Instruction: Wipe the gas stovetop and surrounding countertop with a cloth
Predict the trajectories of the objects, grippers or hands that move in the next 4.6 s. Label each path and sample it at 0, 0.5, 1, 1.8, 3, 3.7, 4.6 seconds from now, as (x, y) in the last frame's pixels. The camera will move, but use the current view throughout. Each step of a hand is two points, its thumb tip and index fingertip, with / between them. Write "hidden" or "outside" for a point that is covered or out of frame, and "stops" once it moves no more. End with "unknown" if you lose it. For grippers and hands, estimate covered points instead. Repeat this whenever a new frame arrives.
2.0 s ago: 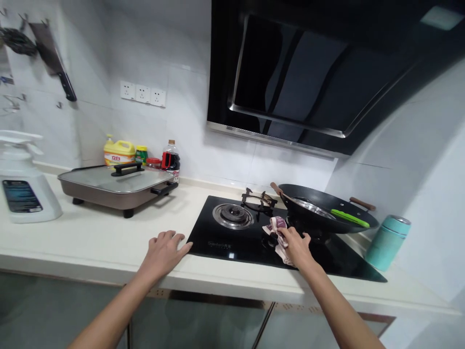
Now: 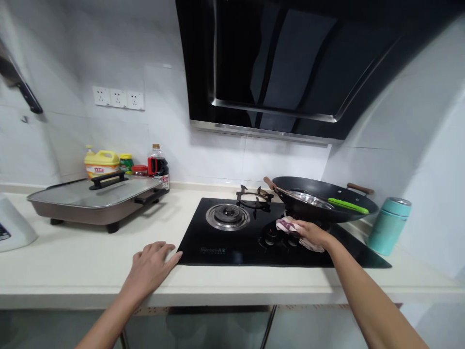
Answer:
pale pink and purple cloth: (296, 232) (345, 253) (266, 264) (235, 282) (244, 285) (322, 286) (336, 253)
left hand: (177, 253)/(175, 251) (179, 252)/(174, 249) (177, 254)/(174, 251) (172, 245)/(172, 244) stops
right hand: (295, 228)/(288, 225) (347, 252)/(345, 246) (264, 267)/(260, 258) (238, 311)/(236, 280) (230, 310)/(232, 277) (320, 297)/(317, 270) (341, 258)/(337, 247)

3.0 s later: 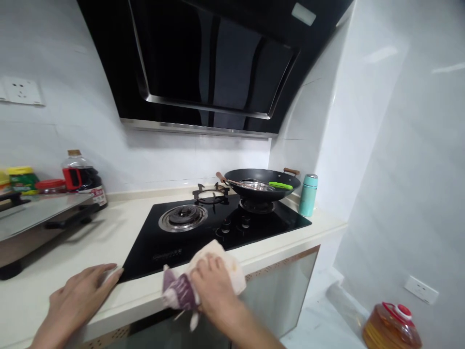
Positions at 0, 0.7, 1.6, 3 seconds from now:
pale pink and purple cloth: (203, 279) (268, 255) (278, 226) (287, 259)
right hand: (192, 308)/(191, 276) (267, 265)/(265, 244) (281, 229)/(279, 221) (296, 265)/(289, 241)

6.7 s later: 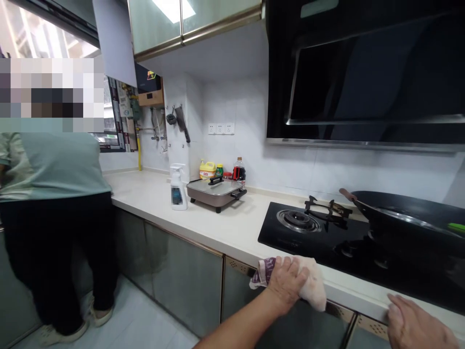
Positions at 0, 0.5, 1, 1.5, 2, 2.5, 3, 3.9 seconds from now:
pale pink and purple cloth: (291, 278) (208, 244) (202, 241) (290, 276) (260, 260) (224, 247) (306, 283) (234, 235)
left hand: (303, 286)/(304, 269) (208, 253)/(215, 233) (204, 248)/(207, 231) (304, 282)/(305, 266) (262, 270)/(270, 252) (229, 256)/(231, 236) (321, 282)/(322, 270) (243, 231)/(233, 210)

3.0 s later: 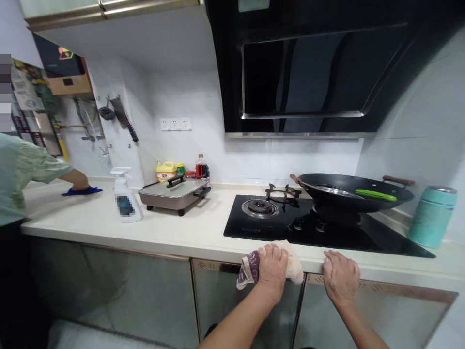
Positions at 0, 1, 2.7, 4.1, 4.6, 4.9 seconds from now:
pale pink and purple cloth: (270, 265) (199, 239) (209, 243) (234, 214) (237, 240) (278, 239)
left hand: (281, 261)/(281, 250) (208, 233)/(195, 213) (219, 232)/(219, 229) (243, 207)/(240, 204) (252, 236)/(248, 224) (300, 239)/(291, 226)

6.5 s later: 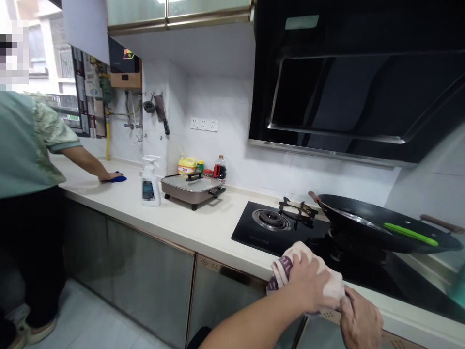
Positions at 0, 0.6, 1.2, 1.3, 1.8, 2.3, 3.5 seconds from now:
pale pink and purple cloth: (305, 276) (236, 251) (203, 248) (215, 251) (298, 283) (301, 285) (425, 307)
left hand: (339, 303)/(326, 270) (246, 275)/(250, 245) (217, 264)/(215, 235) (230, 272)/(227, 242) (321, 323)/(314, 274) (285, 273)/(288, 273) (257, 248)/(255, 239)
right hand: (343, 300)/(342, 287) (341, 302)/(340, 290) (340, 299)/(339, 287) (340, 298)/(339, 287) (346, 287)/(338, 283) (297, 274)/(294, 265) (431, 281)/(428, 286)

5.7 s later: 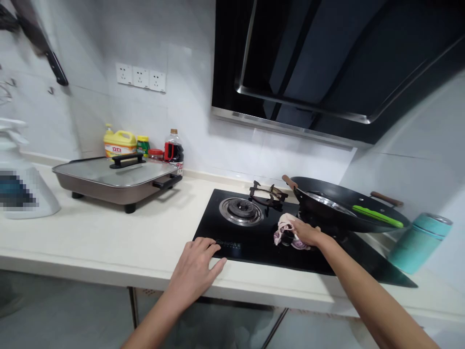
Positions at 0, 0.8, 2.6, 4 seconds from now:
pale pink and purple cloth: (290, 232) (287, 223) (348, 258) (368, 260)
left hand: (222, 258)/(221, 250) (222, 256)/(221, 247) (223, 253)/(219, 247) (218, 248)/(213, 245)
right hand: (290, 232)/(286, 222) (289, 227)/(284, 218) (335, 259)/(336, 254) (369, 256)/(367, 254)

